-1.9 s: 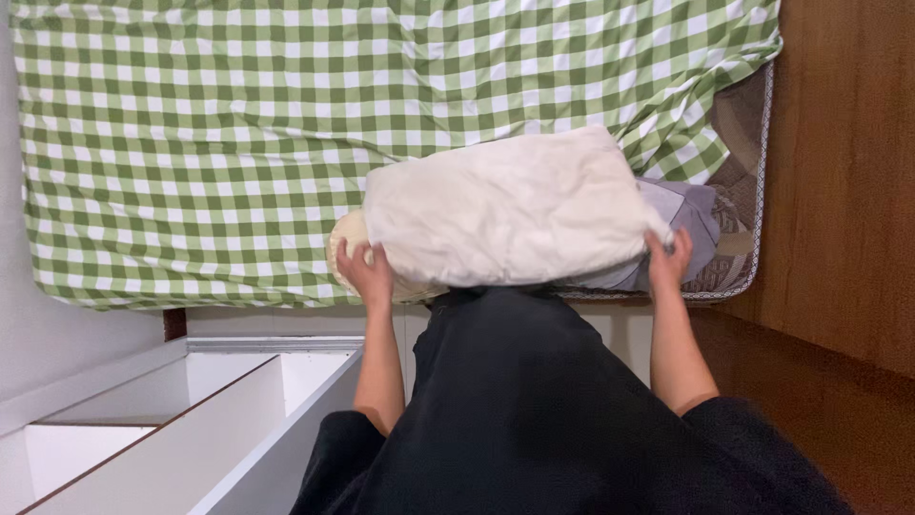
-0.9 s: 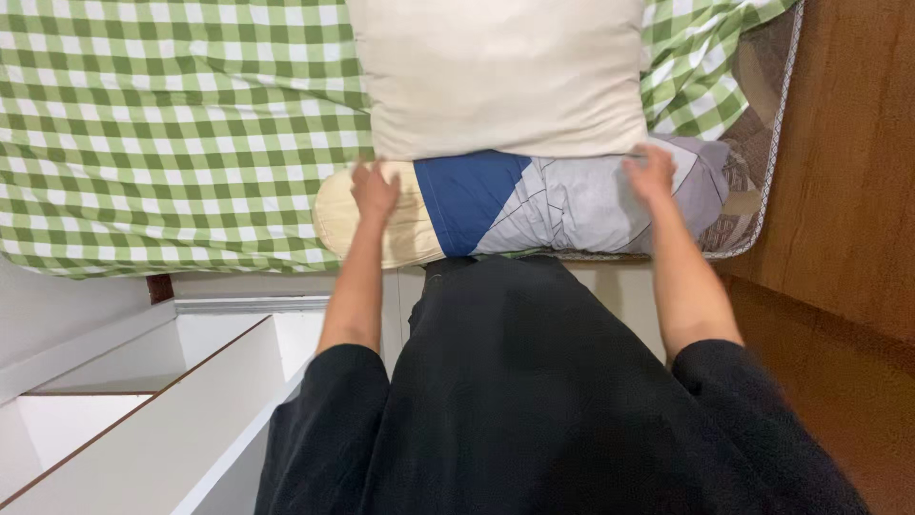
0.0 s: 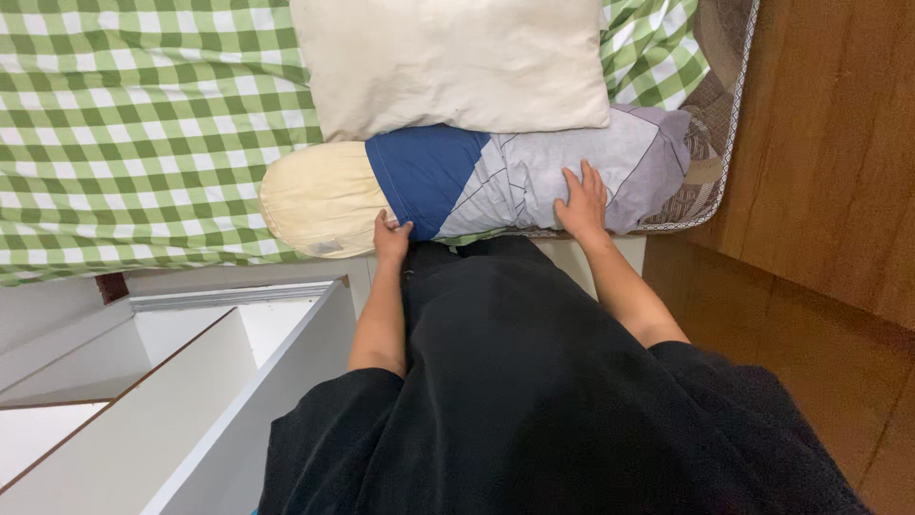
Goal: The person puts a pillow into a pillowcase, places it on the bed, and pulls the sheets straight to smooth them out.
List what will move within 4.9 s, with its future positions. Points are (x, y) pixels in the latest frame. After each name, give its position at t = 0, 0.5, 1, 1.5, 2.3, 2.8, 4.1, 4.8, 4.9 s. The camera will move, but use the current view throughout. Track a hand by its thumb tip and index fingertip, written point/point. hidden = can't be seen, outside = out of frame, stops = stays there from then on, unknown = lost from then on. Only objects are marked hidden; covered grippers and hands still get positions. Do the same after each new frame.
beige bolster pillow: (323, 200) (327, 202) (323, 246) (323, 298) (270, 244) (208, 366) (544, 390) (605, 434) (604, 434)
blue and grey pillowcase: (523, 180) (524, 179) (518, 175) (531, 203) (465, 281) (403, 354) (592, 368) (572, 310) (569, 301)
left hand: (412, 222)/(383, 207) (397, 218)/(400, 225) (437, 232)/(432, 230) (478, 315)/(467, 278) (374, 399)/(381, 371) (329, 416)/(347, 390) (529, 288)/(533, 287) (574, 301)/(569, 298) (575, 295)/(569, 293)
right hand: (558, 202)/(566, 169) (559, 204)/(565, 171) (559, 195)/(569, 163) (592, 189)/(590, 178) (465, 277)/(472, 266) (441, 320)/(450, 300) (616, 320)/(613, 308) (650, 332)/(630, 330) (639, 330)/(624, 322)

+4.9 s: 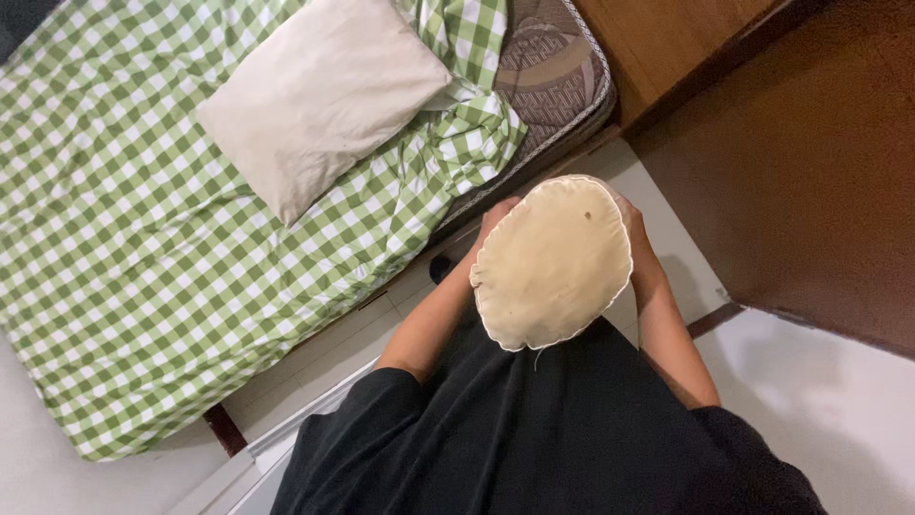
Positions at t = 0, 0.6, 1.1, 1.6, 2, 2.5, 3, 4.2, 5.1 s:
beige bolster pillow: (552, 263) (575, 226) (535, 265) (507, 224) (508, 244) (512, 292) (482, 278) (514, 275) (523, 202)
blue and grey pillowcase: (534, 230) (496, 201) (558, 184) (576, 175) (577, 188) (492, 204) (508, 216) (548, 230) (544, 284)
left hand: (533, 220)/(530, 223) (509, 206)/(497, 212) (511, 235)/(513, 231) (490, 195)/(500, 191) (463, 168)/(479, 163) (473, 252)/(477, 252) (446, 225)/(437, 239) (481, 276)/(481, 266) (494, 218)/(505, 224)
right hand: (594, 206)/(586, 213) (572, 221)/(574, 215) (574, 196)/(585, 204) (564, 156)/(578, 179) (546, 176)/(576, 194) (509, 205)/(544, 208) (533, 229)/(529, 231) (565, 273)/(570, 258) (580, 233)/(563, 221)

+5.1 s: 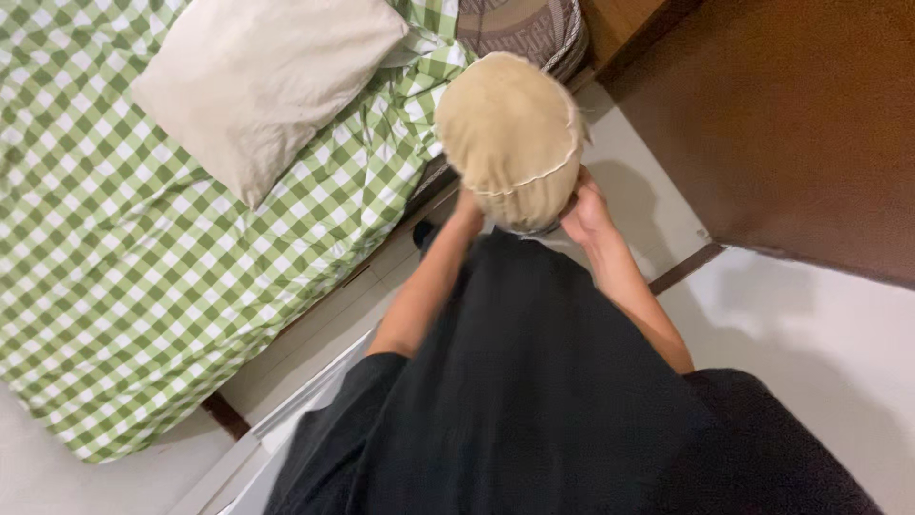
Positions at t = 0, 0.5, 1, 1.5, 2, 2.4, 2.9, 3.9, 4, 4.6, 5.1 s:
beige bolster pillow: (510, 140) (481, 135) (504, 139) (538, 165) (544, 159) (484, 213) (522, 231) (482, 238) (494, 241) (533, 237) (531, 238)
blue and grey pillowcase: (543, 226) (545, 204) (555, 217) (465, 192) (508, 236) (539, 174) (539, 141) (516, 161) (510, 161) (486, 197) (471, 196)
left hand: (481, 162)/(493, 167) (488, 176)/(490, 171) (490, 182)/(482, 172) (465, 193)/(465, 190) (499, 214)/(506, 213) (469, 197)/(476, 205) (513, 162)/(509, 170) (446, 210)/(442, 203) (447, 208)/(441, 203) (462, 240)/(455, 246) (451, 250)/(446, 254)
right hand: (577, 166)/(557, 154) (548, 188)/(532, 181) (567, 191)/(541, 186) (560, 215)/(558, 211) (553, 137)/(538, 141) (543, 211)/(539, 219) (565, 187)/(569, 176) (548, 200)/(555, 203) (555, 196)/(563, 196) (579, 237)/(582, 225) (562, 230)/(554, 221)

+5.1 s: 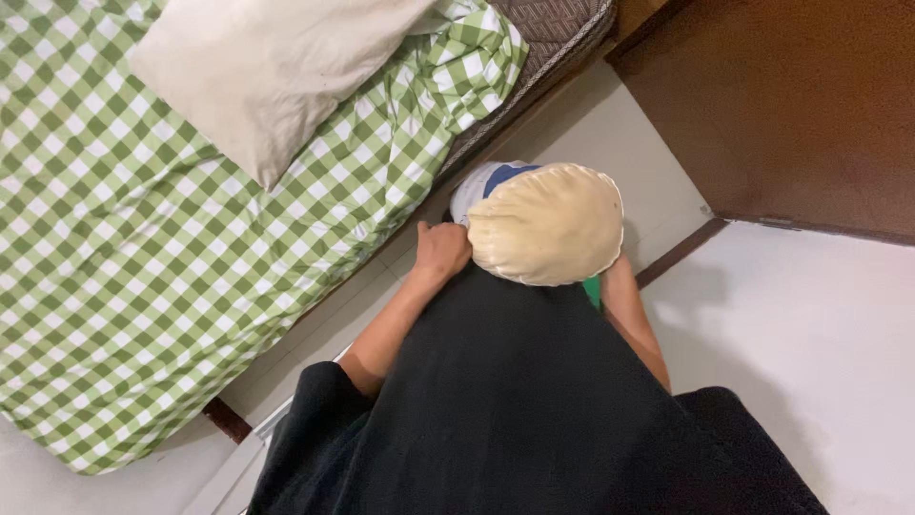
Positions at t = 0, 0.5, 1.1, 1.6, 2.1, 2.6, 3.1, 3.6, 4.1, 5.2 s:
beige bolster pillow: (546, 225) (508, 225) (485, 217) (489, 215) (498, 209) (492, 208) (462, 181) (478, 212) (481, 200) (527, 186)
blue and grey pillowcase: (483, 180) (487, 168) (524, 163) (528, 169) (531, 158) (503, 153) (536, 184) (552, 225) (535, 227) (534, 232)
left hand: (462, 236)/(456, 241) (452, 217)/(464, 209) (455, 200)/(447, 195) (448, 202)/(456, 202) (467, 219)/(459, 208) (446, 226)/(431, 220) (396, 199)/(387, 206) (407, 217)/(398, 224) (443, 236)/(430, 243) (479, 195)/(468, 184)
right hand: (580, 216)/(570, 207) (547, 196)/(537, 193) (533, 191)/(546, 196) (550, 195)/(553, 196) (555, 200)/(560, 202) (556, 201)/(562, 211) (532, 192)/(535, 191) (538, 218)/(541, 217) (542, 227)/(549, 240) (574, 222)/(589, 238)

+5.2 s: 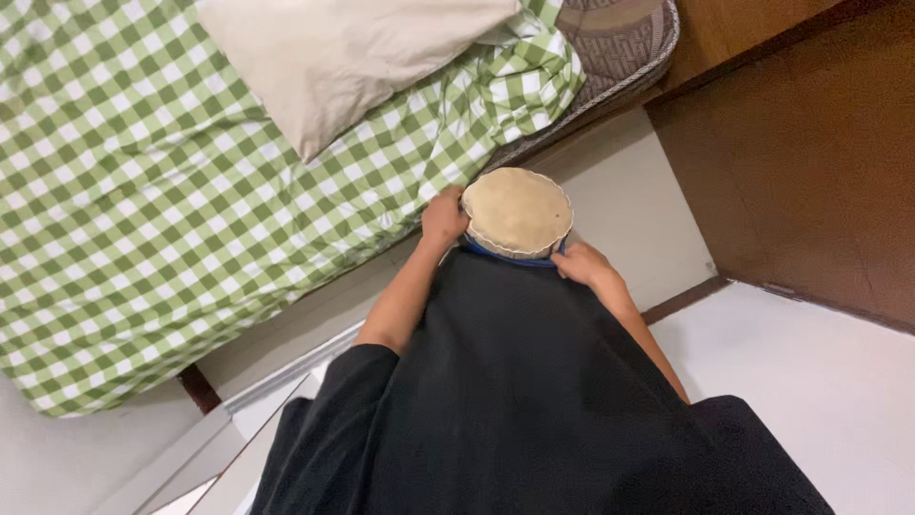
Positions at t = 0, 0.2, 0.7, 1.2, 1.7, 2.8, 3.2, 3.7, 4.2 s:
blue and grey pillowcase: (512, 257) (512, 260) (472, 244) (499, 181) (532, 178) (533, 196) (541, 189) (536, 203) (530, 199)
left hand: (468, 209)/(460, 196) (465, 200)/(464, 202) (460, 212)/(473, 214) (484, 220)/(481, 218) (468, 201)/(462, 207) (453, 199)/(446, 198) (453, 198)/(449, 198) (457, 208)/(450, 206) (460, 205)/(452, 208)
right hand: (553, 257)/(564, 276) (553, 255)/(564, 267) (574, 197)/(571, 198) (558, 205)/(555, 214) (576, 197)/(581, 205) (596, 228)/(599, 233) (602, 212)/(599, 218) (606, 223)/(606, 234) (584, 232)/(590, 242)

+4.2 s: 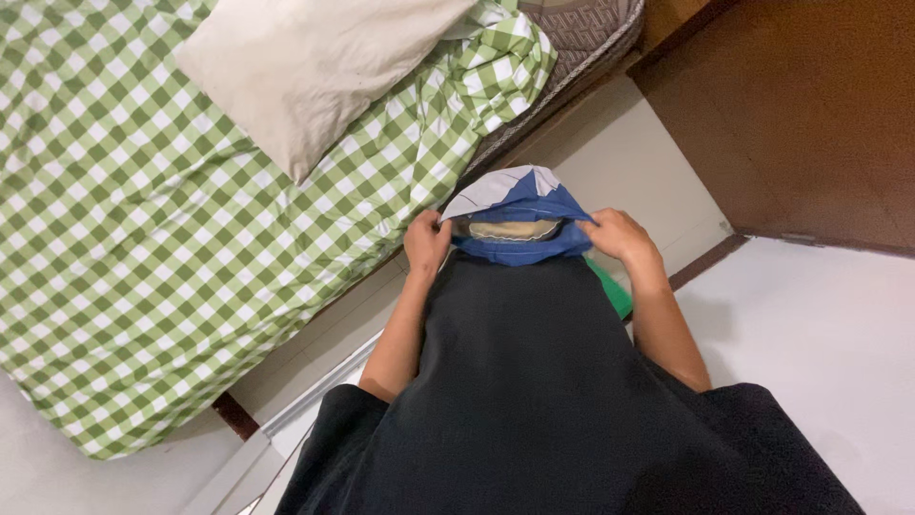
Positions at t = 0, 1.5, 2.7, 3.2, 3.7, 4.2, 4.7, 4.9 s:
blue and grey pillowcase: (518, 200) (527, 161) (257, 89) (290, 162) (485, 178) (482, 239) (510, 376) (539, 485)
left hand: (450, 220)/(443, 224) (505, 183)/(518, 160) unknown
right hand: (577, 222)/(586, 230) (614, 178)/(620, 178) (571, 103)/(529, 114) (519, 113)/(493, 127) (574, 83)/(527, 70) (540, 137)/(530, 101) (509, 310)/(491, 288) (543, 404)/(504, 383)

